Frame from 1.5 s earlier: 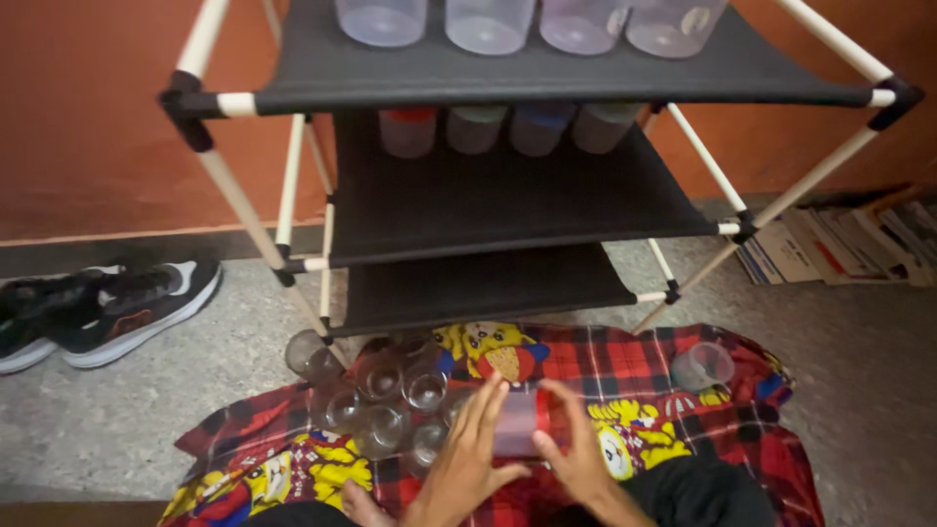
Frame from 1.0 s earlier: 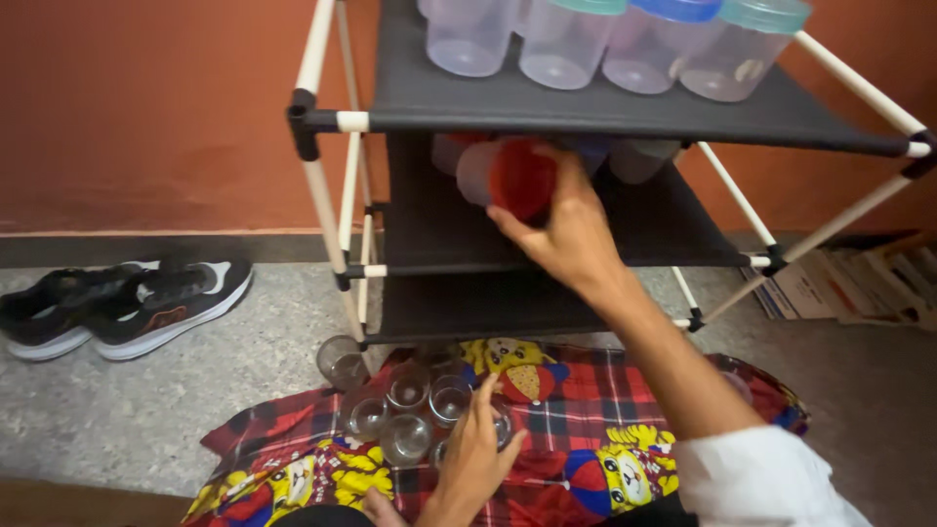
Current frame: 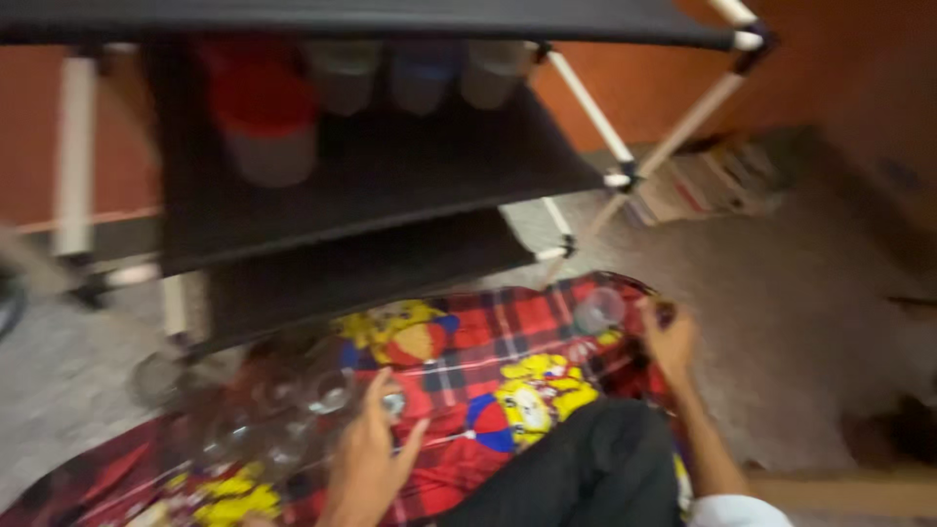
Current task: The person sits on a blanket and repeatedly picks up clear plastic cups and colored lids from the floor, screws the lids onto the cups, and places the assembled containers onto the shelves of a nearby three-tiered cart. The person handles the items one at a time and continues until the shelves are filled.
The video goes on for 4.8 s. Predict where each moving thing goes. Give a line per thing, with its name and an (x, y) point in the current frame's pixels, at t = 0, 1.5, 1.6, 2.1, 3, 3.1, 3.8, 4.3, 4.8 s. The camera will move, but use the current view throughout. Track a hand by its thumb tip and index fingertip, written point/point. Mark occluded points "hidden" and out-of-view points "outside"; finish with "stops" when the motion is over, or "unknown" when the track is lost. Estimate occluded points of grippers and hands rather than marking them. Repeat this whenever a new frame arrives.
clear plastic cup with sticker: (599, 312) (573, 310) (513, 331) (409, 388) (402, 424) (401, 425) (406, 426) (406, 430) (414, 433)
left hand: (421, 426)/(381, 369) (441, 432)/(401, 371) (457, 441)/(403, 373) (436, 440)/(358, 365) (417, 455)/(414, 388) (417, 456)/(418, 390) (418, 460)/(420, 392) (423, 468)/(419, 390) (428, 460)/(416, 397)
right hand: (639, 299)/(654, 299) (565, 342)/(587, 277) (521, 366)/(537, 289) (421, 431)/(432, 353) (443, 455)/(427, 391) (447, 448)/(434, 386) (449, 450)/(440, 389) (443, 459)/(431, 376) (432, 437)/(426, 386)

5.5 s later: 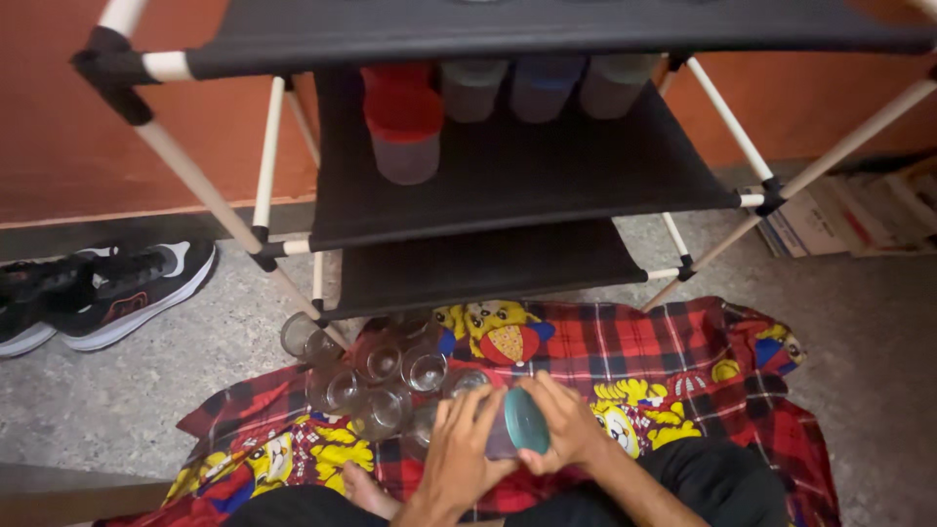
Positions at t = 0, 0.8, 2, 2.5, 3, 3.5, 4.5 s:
clear plastic cup with sticker: (501, 426) (487, 136) stops
teal plastic lid: (527, 420) (505, 109) (487, 109) stops
patterned glass jar: (467, 386) (467, 386) (467, 386) (454, 374) (464, 396) (463, 404) (461, 409)
dark metal jar lid: hidden hidden hidden hidden (516, 373) (497, 403) (494, 409)
left hand: (514, 461)/(500, 389) (462, 393)/(430, 347) (476, 431)/(448, 363) (475, 399)/(437, 341) (484, 430)/(469, 362) (487, 439)/(489, 374) (491, 445)/(484, 375)
right hand: (518, 451)/(523, 382) (486, 142)/(525, 73) (487, 428)/(482, 359) (479, 422)/(483, 368) (524, 412)/(529, 345) (505, 441)/(498, 383) (505, 445)/(487, 398)

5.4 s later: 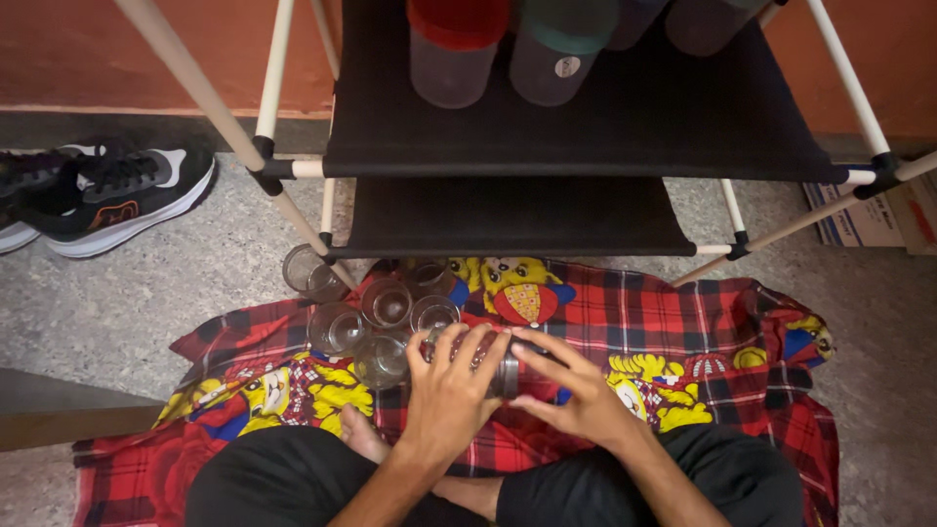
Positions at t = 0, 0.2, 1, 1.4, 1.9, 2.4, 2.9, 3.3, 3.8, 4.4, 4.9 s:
patterned glass jar: (467, 363) (471, 361) (510, 336) (502, 182) hidden hidden hidden hidden hidden hidden hidden
dark metal jar lid: (509, 369) (512, 369) (553, 328) (544, 187) hidden hidden hidden hidden hidden hidden hidden
patterned glass jar: hidden hidden hidden (443, 378) (443, 378) (443, 378) (443, 378) (439, 379) (458, 388) (499, 385) (496, 388)
dark metal jar lid: hidden hidden hidden hidden hidden hidden hidden hidden (506, 370) (535, 382) (524, 387)
left hand: (502, 400)/(505, 334) (501, 403)/(507, 341) (533, 399)/(501, 316) (508, 364)/(480, 312) (506, 365)/(485, 308) (454, 348)/(430, 303) (466, 357)/(428, 295) (426, 402)/(432, 357) (450, 436)/(459, 360) (514, 417)/(511, 352) (510, 418)/(513, 356)
right hand: (518, 407)/(516, 346) (514, 392)/(512, 336) (537, 357)/(561, 295) (509, 195)/(542, 148) (433, 114)/(445, 85) (568, 331)/(568, 323) (455, 417)/(470, 352) (452, 407)/(456, 351) (522, 404)/(515, 350) (539, 418)/(531, 356) (530, 421)/(518, 359)

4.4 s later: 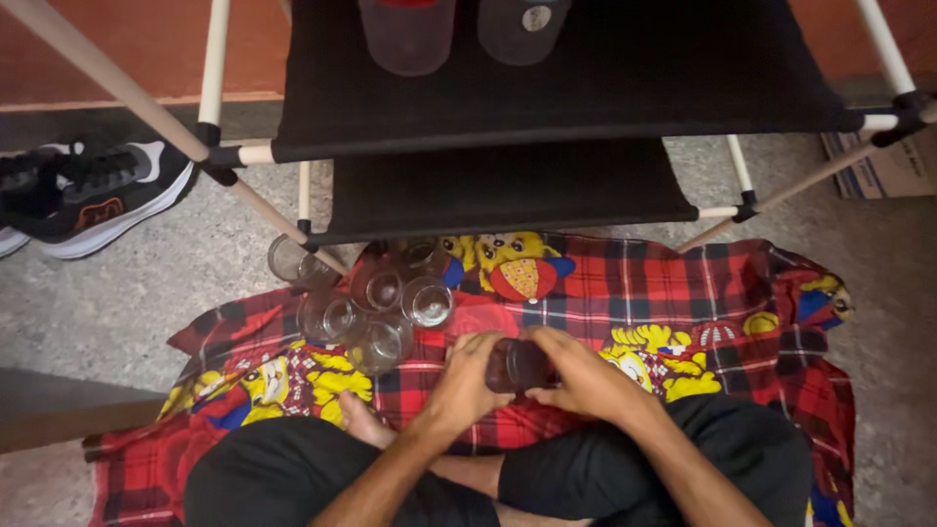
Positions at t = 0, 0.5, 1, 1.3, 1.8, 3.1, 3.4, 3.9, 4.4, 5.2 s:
patterned glass jar: (498, 366) (495, 369) (494, 363) (492, 357) (489, 364) hidden (511, 252) (485, 349) (509, 357) (501, 340)
dark metal jar lid: (527, 363) (517, 368) (513, 362) (511, 356) (508, 364) hidden (570, 239) (518, 347) (537, 354) (539, 338)
left hand: (510, 398)/(504, 333) (507, 399)/(507, 336) (510, 401)/(503, 336) (513, 394)/(502, 328) (503, 400)/(494, 335) (510, 125)/(485, 105) (573, 278)/(546, 206) (504, 384)/(497, 318) (514, 389)/(516, 327) (529, 382)/(494, 297)
right hand: (533, 399)/(523, 336) (524, 401)/(510, 339) (509, 366)/(527, 340) (511, 390)/(507, 329) (507, 388)/(516, 341) (551, 313)/(553, 295) (600, 300)/(643, 243) (528, 384)/(519, 312) (547, 319)/(550, 378) (537, 374)/(539, 307)

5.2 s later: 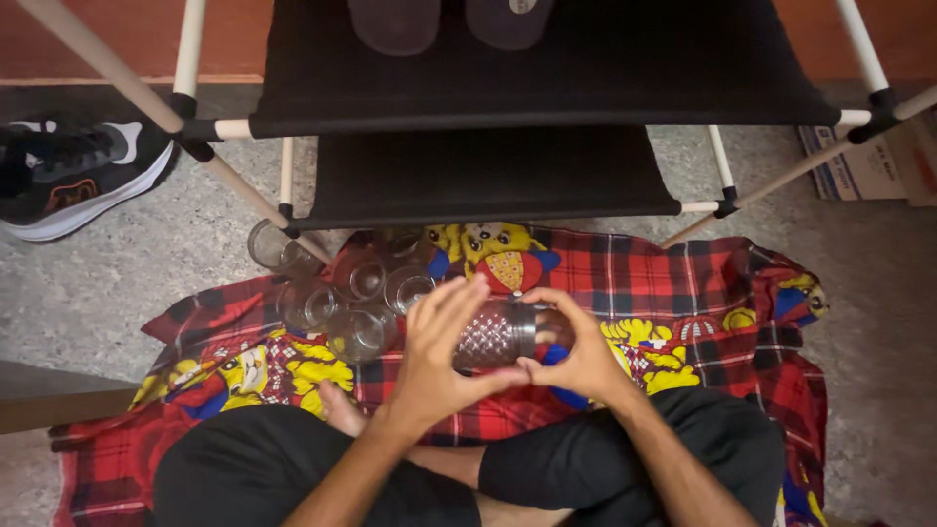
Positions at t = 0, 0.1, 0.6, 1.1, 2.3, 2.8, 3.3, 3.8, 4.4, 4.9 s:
patterned glass jar: (486, 334) (481, 333) (470, 355) (478, 339) hidden hidden hidden hidden hidden hidden
dark metal jar lid: (524, 331) (528, 332) (511, 350) (519, 328) hidden hidden hidden hidden hidden hidden
patterned glass jar: (410, 290) (410, 290) (410, 290) (410, 290) (410, 290) (410, 290) (411, 274) (413, 273) (486, 343) (483, 342)
left hand: (513, 375)/(478, 289) (485, 330)/(459, 274) (461, 342)/(453, 322) (490, 354)/(471, 313) (494, 97)/(474, 71) (438, 332)/(399, 271) (427, 312)/(378, 242) (415, 318)/(358, 240) (488, 387)/(495, 318) (485, 385)/(493, 318)
right hand: (521, 367)/(524, 301) (524, 371)/(525, 303) (516, 372)/(504, 313) (518, 355)/(515, 293) (556, 334)/(566, 279) (534, 352)/(532, 314) (485, 335)/(494, 301) (420, 327)/(423, 298) (502, 389)/(497, 332) (508, 385)/(500, 330)

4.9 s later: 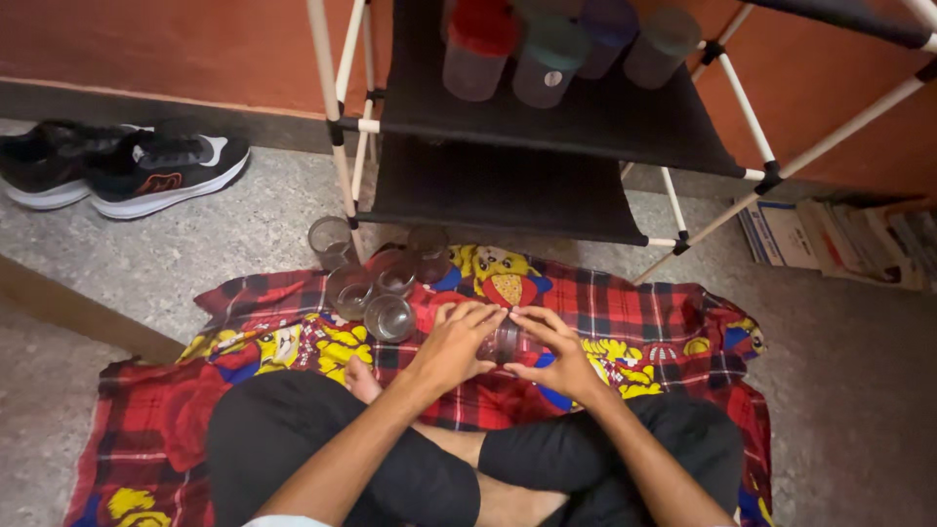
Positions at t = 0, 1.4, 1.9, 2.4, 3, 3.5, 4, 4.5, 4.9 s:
dark metal jar lid: (508, 341) (532, 322) (510, 330) (513, 323) (506, 328) (505, 328) (509, 339) (521, 352) (535, 340)
left hand: (490, 370)/(503, 311) (506, 341)/(503, 273) (470, 295)/(470, 303) (475, 287)/(473, 292) (471, 292)/(469, 299) (469, 291)/(468, 301) (474, 297)/(468, 298) (491, 316)/(487, 300) (498, 315)/(495, 305)
right hand: (511, 368)/(510, 317) (504, 347)/(513, 294) (511, 358)/(509, 308) (508, 346)/(513, 294) (507, 358)/(507, 312) (508, 356)/(506, 318) (506, 365)/(508, 313) (526, 333)/(512, 329) (546, 340)/(523, 323)

